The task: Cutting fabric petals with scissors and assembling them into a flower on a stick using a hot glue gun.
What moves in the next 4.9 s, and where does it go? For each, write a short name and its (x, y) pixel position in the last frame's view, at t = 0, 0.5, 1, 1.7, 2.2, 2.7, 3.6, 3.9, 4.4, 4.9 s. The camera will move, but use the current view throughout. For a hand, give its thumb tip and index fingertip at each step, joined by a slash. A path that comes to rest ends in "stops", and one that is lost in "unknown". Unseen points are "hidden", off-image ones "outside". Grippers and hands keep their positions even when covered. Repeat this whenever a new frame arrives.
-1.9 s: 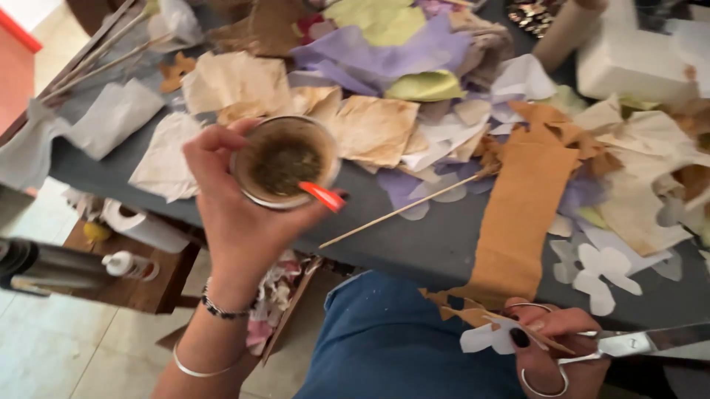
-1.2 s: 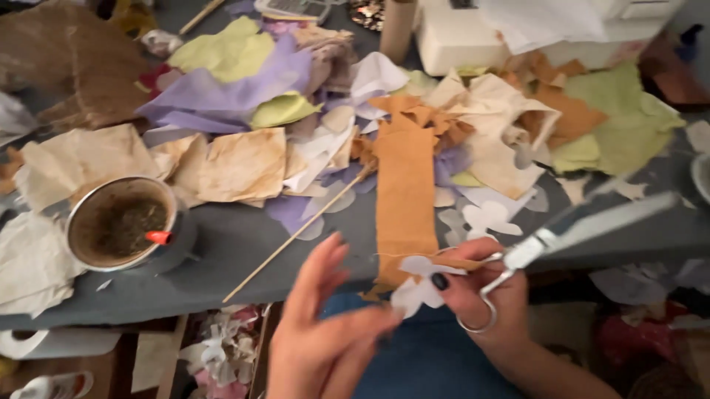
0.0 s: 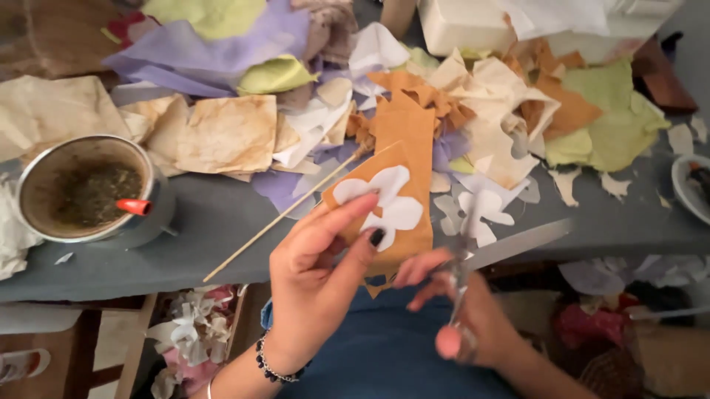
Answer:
silver scissors: (461, 266) (414, 271) (413, 267) (407, 265) (415, 266) (410, 266) (437, 262) (481, 244) (548, 215) (518, 235)
orange fabric piece with white flower template: (379, 204) (394, 197) (387, 197) (374, 198) (389, 207) (385, 207) (405, 226) (379, 217) (407, 252) (412, 273)
left hand: (375, 238)/(371, 202) (400, 239)/(388, 202) (395, 240)/(377, 203) (383, 242)/(368, 203) (394, 253)/(385, 220) (384, 249)/(379, 216) (425, 342)/(391, 228) (408, 354)/(365, 234) (396, 364)/(375, 273) (411, 285)/(419, 264)
right hand: (447, 342)/(415, 281) (412, 356)/(393, 303) (406, 348)/(398, 308) (397, 347)/(405, 312) (409, 362)/(403, 306) (400, 348)/(410, 310) (437, 345)/(410, 308) (495, 334)/(424, 282) (456, 261)/(488, 239) (441, 274)/(466, 256)

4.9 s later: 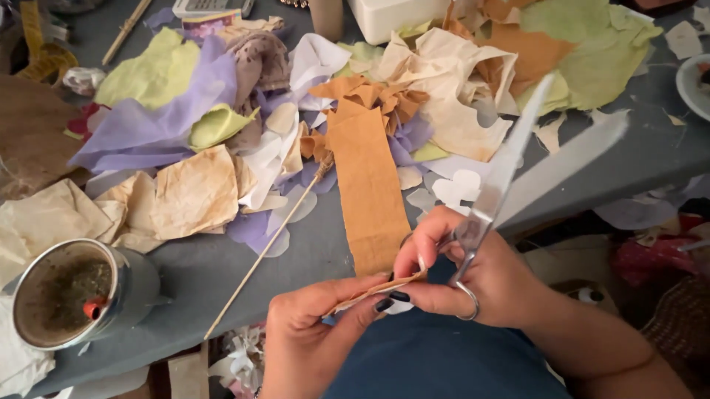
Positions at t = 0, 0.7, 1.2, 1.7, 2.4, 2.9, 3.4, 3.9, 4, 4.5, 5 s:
silver scissors: (477, 227) (423, 301) (413, 280) (404, 275) (403, 268) (416, 261) (434, 271) (430, 287) (427, 288) (424, 283) (424, 272)
orange fabric piece with white flower template: (379, 294) (350, 300) (360, 294) (372, 281) (368, 274) (362, 285) (365, 288) (370, 293) (369, 294) (372, 295) (365, 296)
left hand: (384, 304)/(386, 282) (349, 294)/(357, 276) (362, 289)/(367, 279) (368, 275)/(372, 266) (363, 265)/(373, 255) (361, 276)/(372, 270) (367, 283)/(380, 281) (371, 288)/(380, 277) (370, 290)/(379, 274) (373, 287)/(382, 279) (369, 289)/(375, 283)
right hand: (407, 289)/(428, 263) (435, 393)/(403, 322) (420, 379)/(397, 318) (400, 386)/(377, 314) (398, 374)/(395, 318) (419, 359)/(425, 311) (438, 377)/(429, 309) (426, 393)/(412, 315) outside/(411, 320) (423, 391)/(412, 324) (429, 375)/(425, 319)

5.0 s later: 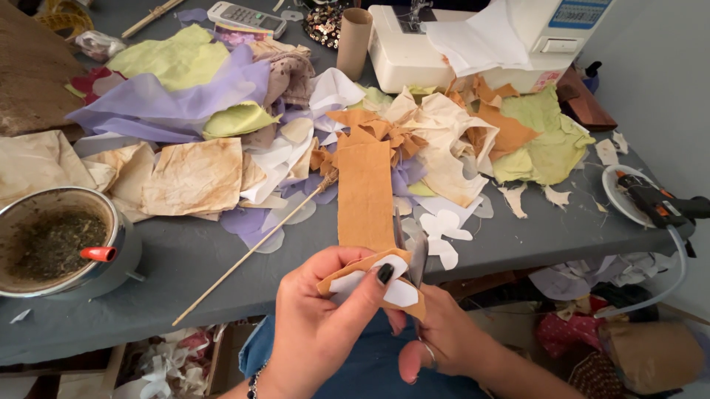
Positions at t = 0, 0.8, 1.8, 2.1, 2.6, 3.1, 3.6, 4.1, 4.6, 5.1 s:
silver scissors: (415, 279) (420, 284) (417, 290) (419, 293) (418, 299) (421, 298) (423, 301) (423, 302) (426, 318) (544, 262)
orange fabric piece with white flower template: (377, 280) (370, 272) (354, 276) (359, 273) (368, 281) (370, 286) (367, 289) (363, 294) (355, 298) (352, 289)
left hand: (384, 273)/(386, 273) (371, 271)/(381, 272) (357, 268)/(311, 267) (358, 271)/(371, 240) (355, 278)/(386, 246) (362, 283)/(391, 239) (355, 287)/(385, 247) (351, 292)/(370, 256) (365, 295)/(384, 242) (358, 281)/(365, 200)
right hand: (416, 365)/(404, 328) (426, 359)/(430, 320) (434, 371)/(448, 327) (441, 371)/(453, 327) (447, 383)/(455, 332) (450, 379)/(448, 325) (445, 377)/(454, 322) (448, 378)/(457, 323) (469, 379)/(433, 350) (516, 357)/(499, 314)

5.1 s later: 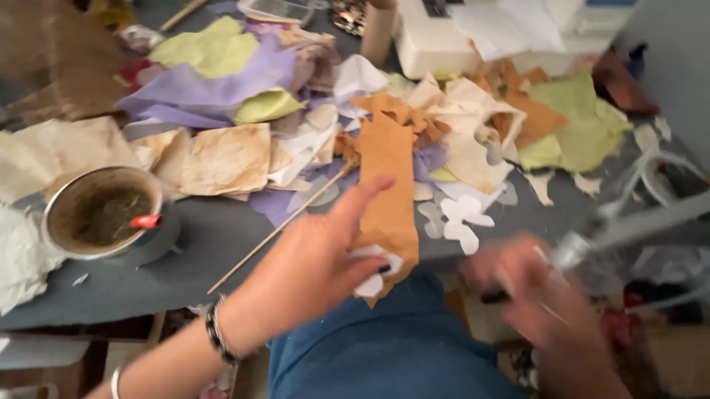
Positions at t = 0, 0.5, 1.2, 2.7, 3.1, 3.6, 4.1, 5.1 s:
silver scissors: (571, 250) (474, 229) (546, 268) (445, 301) (437, 275) (434, 271) (434, 268) (442, 282)
orange fabric piece with white flower template: (375, 269) (384, 279) (371, 267) (412, 281) (413, 273) (407, 269) (404, 270) (397, 272)
left hand: (381, 263)/(390, 185) (396, 276)/(405, 219) (366, 262)/(368, 259) (410, 273)/(407, 280) (413, 266)/(409, 273) (406, 262)/(407, 268) (404, 262)/(407, 268) (394, 269)/(403, 260)
right hand: (538, 343)/(522, 302) (412, 274)/(435, 265) (480, 309)/(475, 283) (484, 366)/(438, 335) (437, 351)/(396, 297) (430, 348)/(411, 314) (422, 346)/(408, 305) (434, 348)/(444, 310)

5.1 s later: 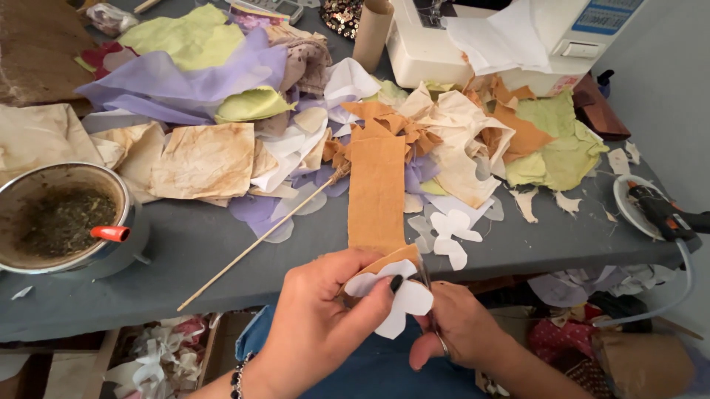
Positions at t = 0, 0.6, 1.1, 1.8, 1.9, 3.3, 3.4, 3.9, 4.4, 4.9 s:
silver scissors: (428, 294) (427, 298) (427, 300) (426, 304) (426, 304) (427, 313) (428, 313) (432, 313) (505, 332) (478, 251)
orange fabric piece with white flower template: (389, 288) (374, 288) (369, 287) (374, 294) (372, 294) (358, 318) (358, 318) (350, 317) (337, 310) (380, 282)
left hand: (387, 284)/(396, 275) (369, 283)/(345, 297) (358, 289)/(322, 289) (366, 300)/(332, 295) (366, 298)/(332, 294) (357, 323)/(342, 287) (358, 322)/(345, 289) (353, 320)/(349, 295) (335, 306)/(314, 290) (359, 283)/(352, 281)
right hand: (420, 363)/(428, 322) (433, 375)/(446, 332) (444, 384)/(455, 340) (452, 384)/(446, 338) (454, 384)/(448, 338) (465, 392)/(461, 333) (464, 389)/(463, 331) (464, 385)/(468, 328) (525, 380)/(500, 358) (399, 286)/(437, 278)

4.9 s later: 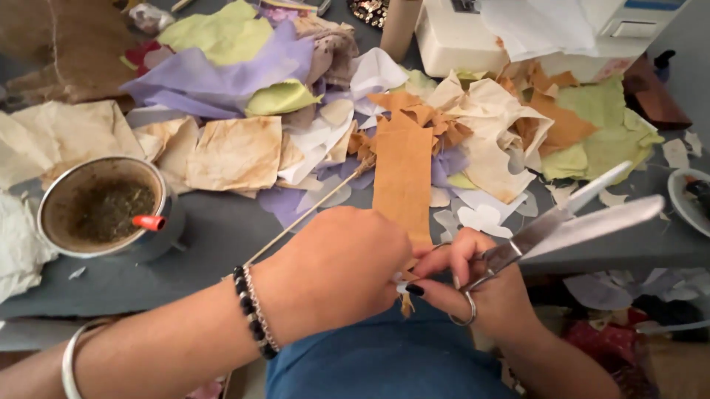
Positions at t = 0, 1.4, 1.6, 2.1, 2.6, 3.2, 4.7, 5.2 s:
silver scissors: (508, 253) (505, 240) (527, 239) (437, 308) (430, 294) (423, 268) stops
orange fabric piece with white flower template: (404, 279) (372, 269) (369, 263) (340, 233) (374, 242) (384, 241) (376, 251) (374, 252)
left hand: (383, 280)/(375, 278) (381, 274)/(382, 267) (378, 261)/(382, 255) (360, 234)/(371, 247) (394, 245)/(405, 249) (402, 243)/(412, 255) (399, 251)/(408, 269) (400, 252)/(412, 283)
right hand: (424, 285)/(464, 279) (416, 278)/(454, 269) (440, 269)/(471, 261) (487, 388)/(442, 367) (460, 371)/(419, 340) (424, 348)/(396, 299) (426, 352)/(407, 306) (426, 348)/(416, 308)

